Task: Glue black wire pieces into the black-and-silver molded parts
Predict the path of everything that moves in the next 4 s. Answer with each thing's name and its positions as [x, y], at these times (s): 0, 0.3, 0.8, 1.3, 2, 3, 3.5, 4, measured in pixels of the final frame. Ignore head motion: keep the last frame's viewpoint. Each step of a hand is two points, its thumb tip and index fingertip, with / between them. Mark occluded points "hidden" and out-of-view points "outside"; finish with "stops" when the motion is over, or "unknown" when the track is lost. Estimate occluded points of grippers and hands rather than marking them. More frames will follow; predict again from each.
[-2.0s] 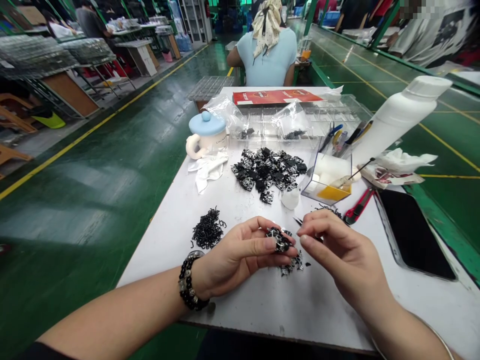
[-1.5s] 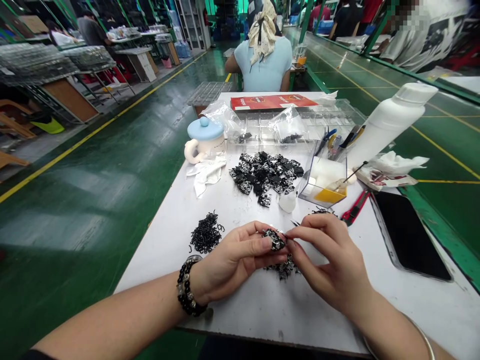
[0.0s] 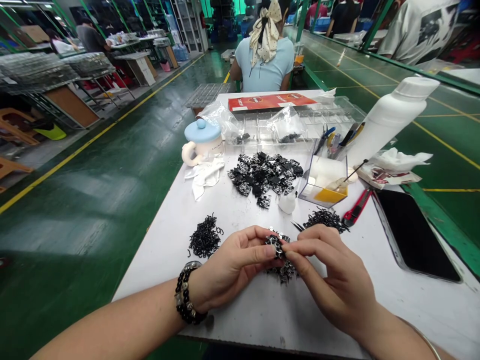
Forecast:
right hand: [294, 252]/[286, 252] [297, 256]/[285, 249] [298, 257]/[282, 247] [299, 254]/[286, 247] [303, 256]/[289, 249] [294, 254]/[288, 253] [292, 258]/[288, 261] [291, 257]/[287, 257]

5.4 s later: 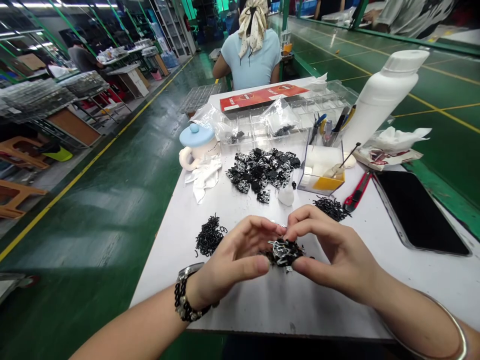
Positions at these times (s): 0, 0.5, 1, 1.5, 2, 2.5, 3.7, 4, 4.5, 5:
black-and-silver molded part: [283, 250] [280, 259] [276, 258] [276, 251] [277, 251] [278, 250] [275, 251] [274, 249] [279, 251] [283, 261]
left hand: [275, 263]/[278, 230] [267, 263]/[290, 256] [263, 260]/[277, 255] [274, 261]/[276, 252] [274, 261]/[278, 254] [274, 259]/[278, 252] [279, 258]/[271, 246] [282, 263]/[272, 246] [278, 264]/[275, 248] [283, 264]/[277, 255]
right hand: [290, 259]/[287, 243] [283, 263]/[282, 251] [278, 268]/[274, 251] [277, 266]/[270, 249] [277, 263]/[272, 249] [274, 268]/[271, 250] [276, 249]/[283, 259] [275, 248]/[280, 254] [286, 242]/[285, 236] [284, 200]/[291, 193]

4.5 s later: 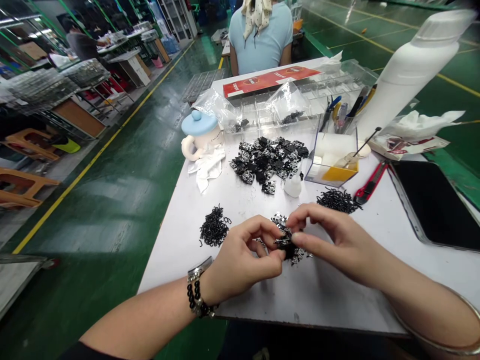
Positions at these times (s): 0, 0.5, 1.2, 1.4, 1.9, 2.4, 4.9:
black-and-silver molded part: [285, 243] [289, 253] [288, 247] [288, 247] [289, 248] [289, 248] [286, 242]
small white glue bottle: [293, 185] [294, 188] [367, 203] [366, 219] [363, 221] [364, 221] [288, 187]
thin black applicator stick: [363, 146] [363, 146] [363, 146] [363, 146] [363, 146] [363, 146] [323, 198]
left hand: [284, 256]/[281, 240] [288, 256]/[283, 247] [287, 250]/[281, 241] [286, 251]/[281, 241] [286, 249]/[282, 242] [286, 251]/[281, 242] [286, 244]/[279, 236]
right hand: [293, 234]/[291, 228] [291, 191]/[298, 184] [370, 189]/[366, 192] [349, 210]/[363, 220] [343, 215]/[359, 224] [347, 212]/[360, 222] [327, 193]/[373, 167]

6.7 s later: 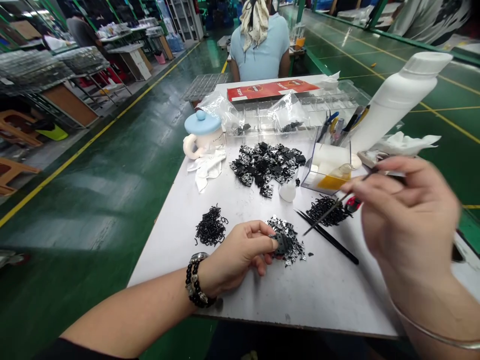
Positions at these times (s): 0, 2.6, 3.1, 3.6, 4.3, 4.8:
thin black applicator stick: [340, 201] [362, 162] stops
left hand: [281, 246]/[274, 237] [284, 251]/[277, 240] [282, 249]/[275, 238] [281, 250]/[274, 239] [280, 252]/[274, 241] [278, 256]/[274, 244]

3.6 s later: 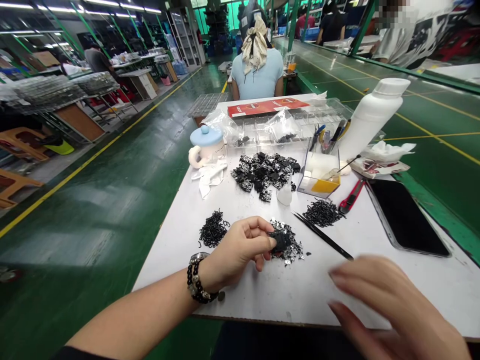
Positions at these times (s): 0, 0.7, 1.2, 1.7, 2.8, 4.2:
black-and-silver molded part: [278, 240] [278, 243] [278, 244] [282, 250] [284, 249] [289, 250]
thin black applicator stick: [344, 167] [344, 167] [344, 167] [344, 167] [344, 167] [338, 219]
left hand: [278, 243]/[272, 235] [278, 246]/[272, 238] [276, 250]/[273, 240] [273, 259]/[284, 247] [273, 252]/[286, 244] [278, 250]/[288, 248]

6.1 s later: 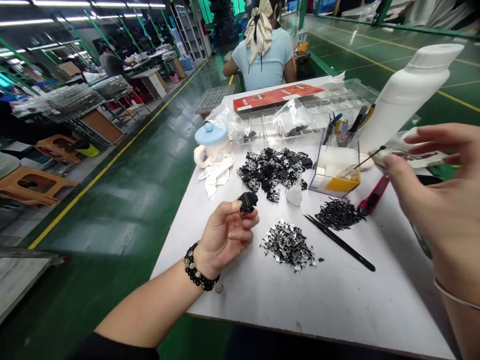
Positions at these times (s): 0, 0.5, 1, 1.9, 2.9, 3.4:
black-and-silver molded part: [248, 201] [230, 195] [269, 231] [274, 243] [314, 239] hidden
left hand: [243, 207]/[247, 208] [224, 201]/[232, 200] [262, 239]/[271, 227] [270, 246]/[290, 237] [288, 260]/[295, 236] [278, 249]/[287, 244]

